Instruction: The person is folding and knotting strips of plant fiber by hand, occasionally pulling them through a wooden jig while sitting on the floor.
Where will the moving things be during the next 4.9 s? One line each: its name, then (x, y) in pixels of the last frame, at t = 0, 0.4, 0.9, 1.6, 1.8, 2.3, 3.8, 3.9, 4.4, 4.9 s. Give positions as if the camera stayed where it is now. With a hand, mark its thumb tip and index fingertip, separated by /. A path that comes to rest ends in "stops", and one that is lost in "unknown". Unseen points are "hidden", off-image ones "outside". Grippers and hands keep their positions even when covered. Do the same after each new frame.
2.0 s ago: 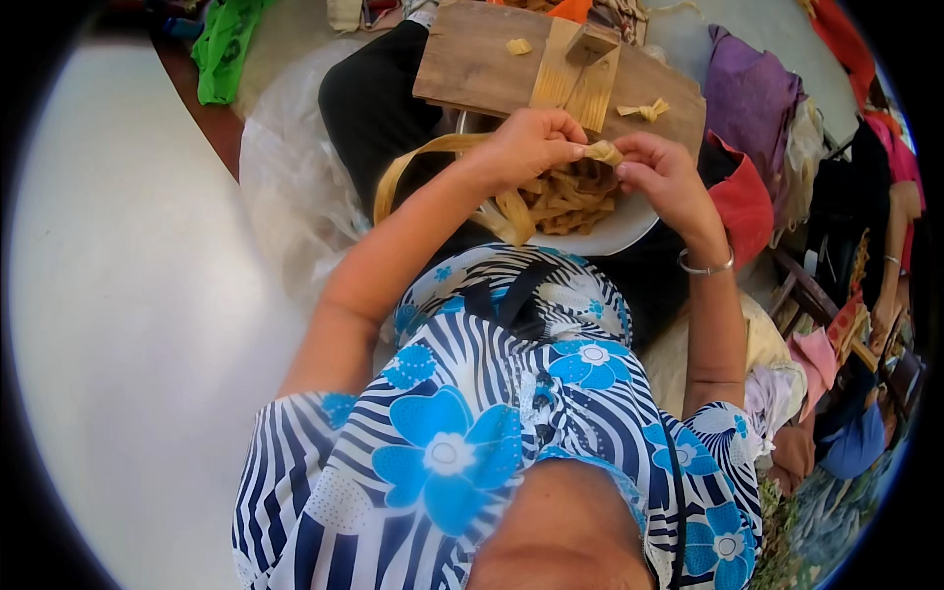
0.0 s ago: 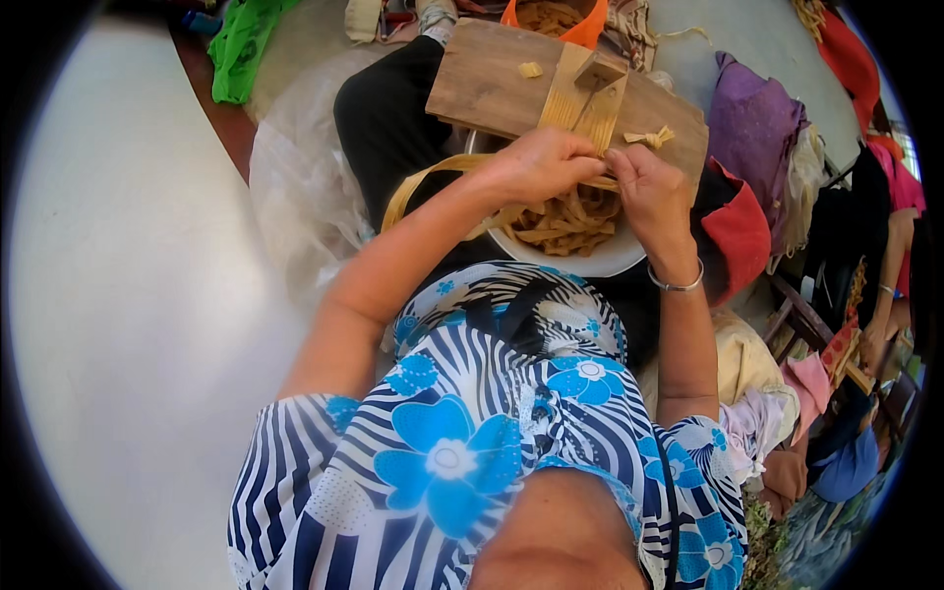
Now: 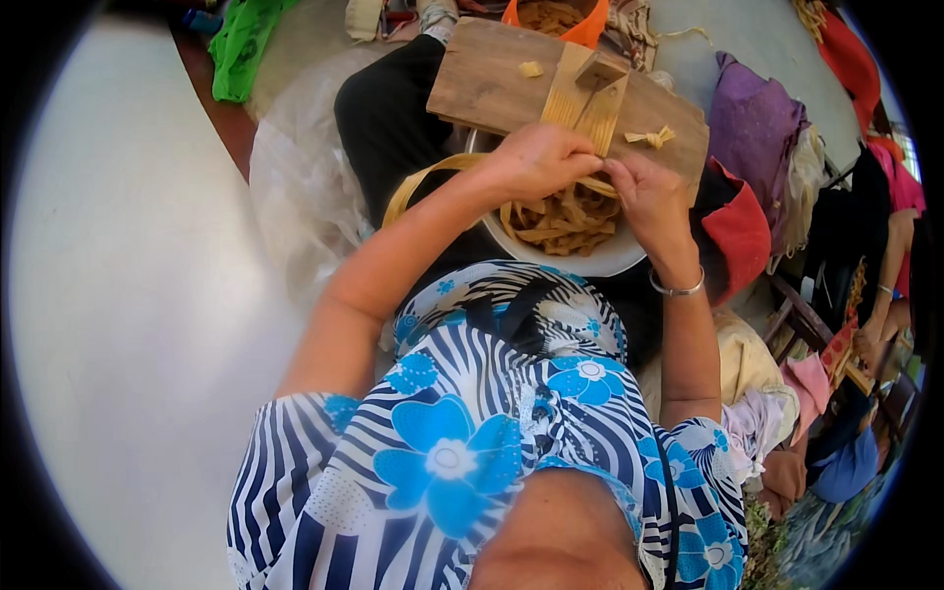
long flat tan strip: (590, 183) (642, 155) (611, 171) (615, 164) (606, 181) (597, 176) (557, 109) (581, 130) (608, 185) (615, 148)
left hand: (593, 159)/(584, 171) (625, 165)/(638, 174) (589, 182)/(586, 177) (608, 167)/(605, 165) (591, 180)/(589, 198) (577, 176)/(573, 166) (540, 99)/(534, 102) (575, 121)/(567, 135) (592, 148)/(591, 172) (602, 173)/(607, 174)
right hand: (613, 167)/(616, 171) (627, 155)/(610, 134) (610, 174)/(606, 165) (611, 179)/(612, 168) (618, 172)/(620, 163) (612, 198)/(608, 184) (618, 143)/(617, 138) (605, 130)/(605, 126) (606, 197)/(572, 194) (624, 151)/(618, 141)

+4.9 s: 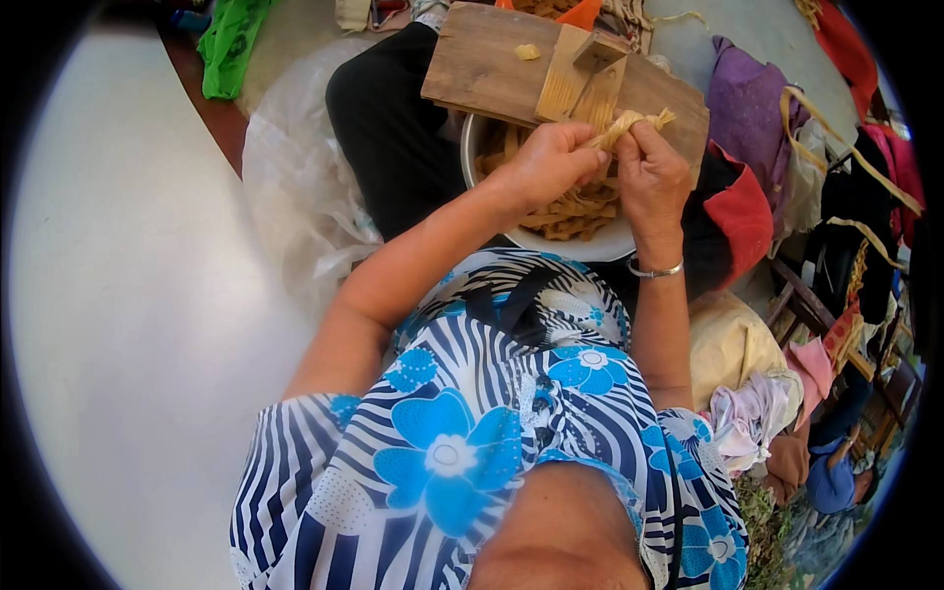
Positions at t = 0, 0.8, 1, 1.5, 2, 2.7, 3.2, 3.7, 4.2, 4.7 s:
long flat tan strip: (615, 130) (622, 147) (618, 151) (601, 153) (579, 96) (562, 181) (617, 127) (604, 168) (604, 138) (586, 153)
left hand: (603, 155)/(607, 157) (613, 152)/(601, 146) (603, 152)/(597, 159) (584, 153)/(582, 152) (556, 83)/(556, 86) (563, 122)/(554, 129) (613, 160)/(621, 153) (589, 173)/(602, 152) (595, 139)/(589, 141) (558, 150)/(560, 144)
right hand: (624, 133)/(618, 123) (623, 158)/(617, 149) (641, 146)/(639, 139) (613, 154)/(601, 147) (609, 105)/(606, 104) (584, 192)/(584, 202) (622, 132)/(612, 112) (596, 168)/(578, 161) (610, 153)/(607, 144) (636, 138)/(636, 113)

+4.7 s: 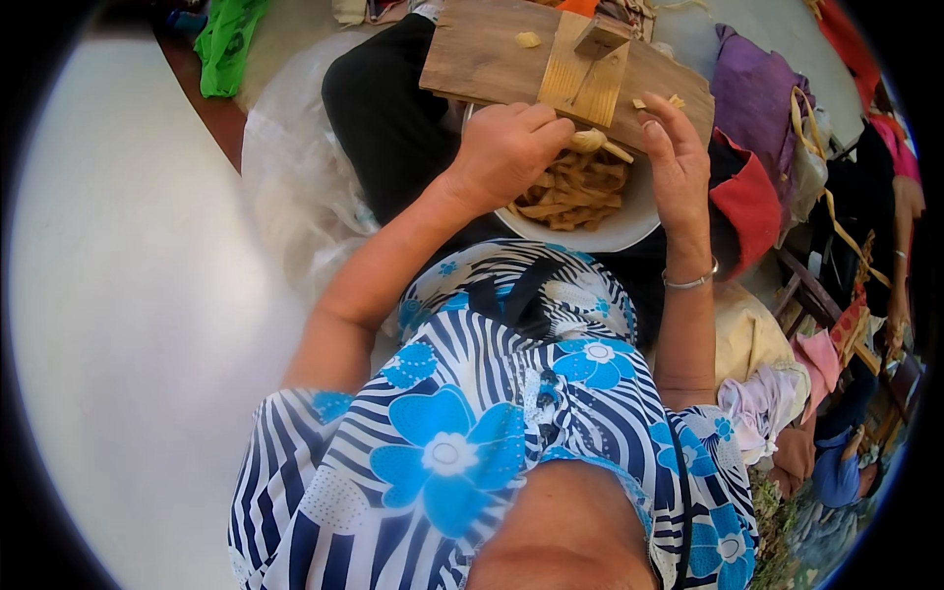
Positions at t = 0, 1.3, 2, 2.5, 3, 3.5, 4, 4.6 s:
long flat tan strip: (587, 142) (607, 153) (639, 114) (612, 154) (619, 139) (591, 147) (615, 140) (613, 154)
left hand: (558, 140)/(560, 133) (594, 150)/(592, 157) (639, 141)/(642, 150) (589, 160)/(604, 141) (611, 144)/(598, 140) (566, 153)/(564, 147) (588, 149)/(593, 137) (605, 161)/(612, 149)
right hand: (639, 126)/(638, 101) (612, 124)/(613, 126) (642, 119)/(633, 104) (605, 152)/(587, 158) (610, 152)/(603, 145) (655, 131)/(666, 105) (623, 156)/(626, 139) (629, 160)/(623, 156)

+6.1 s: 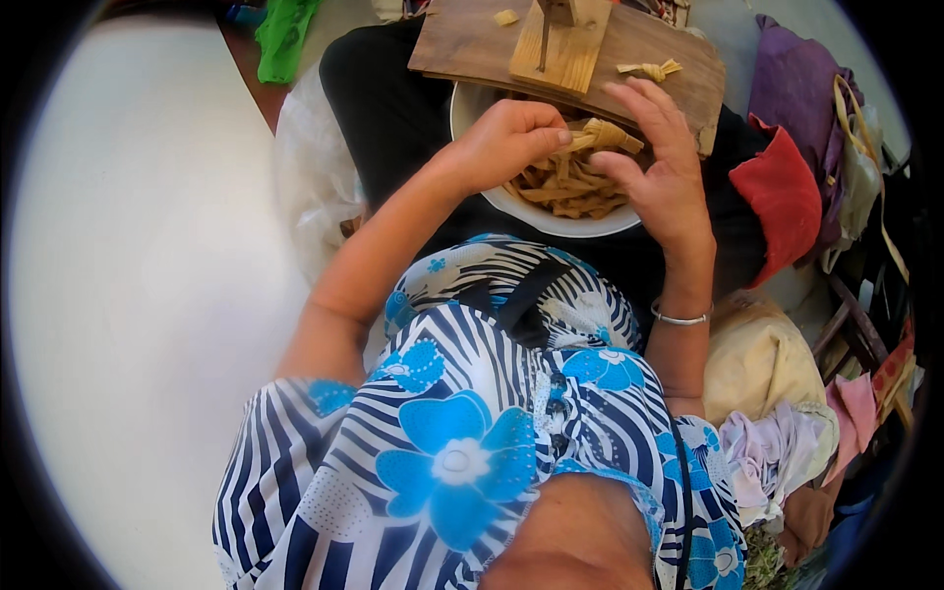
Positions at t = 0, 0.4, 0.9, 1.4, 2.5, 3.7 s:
long flat tan strip: (593, 136) (487, 128) (590, 156) (595, 135) (582, 84) (629, 158)
left hand: (568, 140)/(565, 146) (482, 115)/(481, 130) (560, 146)/(555, 158) (571, 128)/(572, 137) (567, 81)/(569, 90) (600, 161)/(616, 144)
right hand: (608, 130)/(615, 111) (611, 118)/(611, 115) (624, 180)/(618, 167) (632, 133)/(622, 131) (594, 84)/(599, 72) (615, 153)/(599, 158)

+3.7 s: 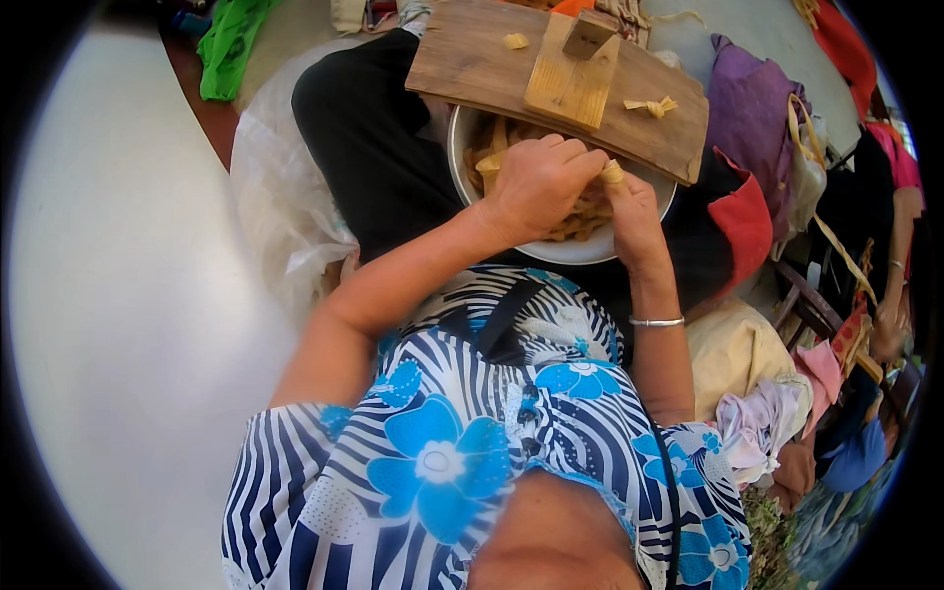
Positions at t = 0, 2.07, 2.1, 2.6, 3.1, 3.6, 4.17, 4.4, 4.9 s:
long flat tan strip: (611, 173) (612, 174) (611, 175) (613, 152) (591, 172) (582, 94) (545, 75) (581, 125) (609, 217)
left hand: (584, 176)/(599, 160) (585, 173)/(595, 164) (583, 173)/(596, 161) (604, 156)/(598, 150) (569, 158)/(566, 158) (551, 90)/(552, 90) (521, 57)/(513, 59) (558, 99)/(556, 98) (600, 155)/(588, 187)
right hand: (597, 169)/(581, 175) (607, 166)/(596, 161) (603, 170)/(589, 166) (609, 165)/(604, 155) (640, 142)/(648, 114) (617, 102)/(606, 100) (599, 95)/(600, 93) (599, 121)/(601, 104) (616, 253)/(558, 230)

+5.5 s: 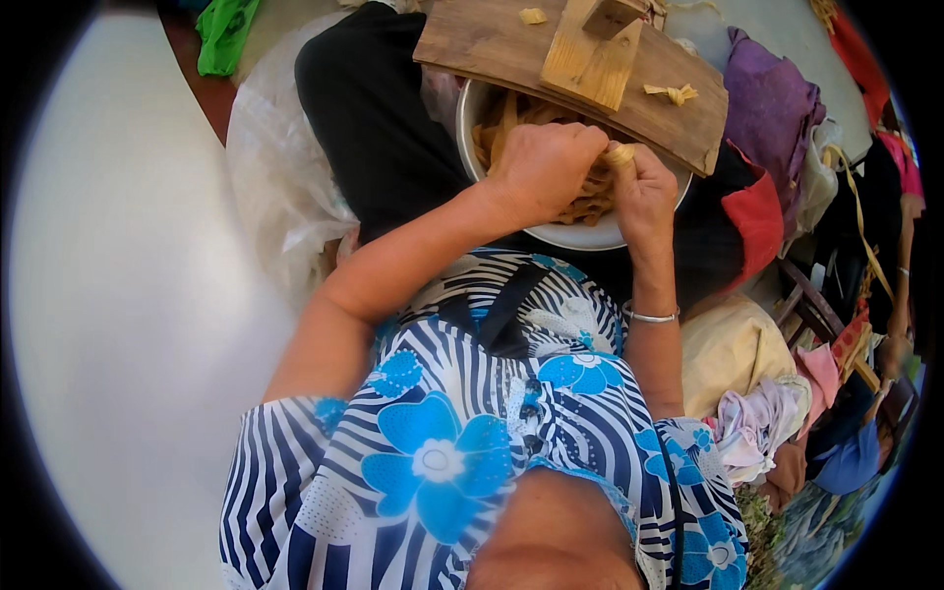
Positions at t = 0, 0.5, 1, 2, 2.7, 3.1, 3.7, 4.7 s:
long flat tan strip: (619, 155) (627, 141) (604, 151) (582, 87) (635, 104) (608, 141) (629, 135) (610, 89)
left hand: (587, 160)/(597, 146) (626, 155)/(625, 133) (571, 154)/(573, 145) (566, 84)/(565, 86) (640, 141)/(639, 139) (578, 147)/(580, 141) (616, 143)/(615, 130) (575, 89)/(587, 78)
right hand: (616, 154)/(608, 151) (618, 150)/(610, 133) (663, 131)/(654, 110) (627, 95)/(625, 83) (636, 109)/(629, 83) (612, 143)/(611, 149) (624, 144)/(617, 128) (650, 88)/(636, 81)

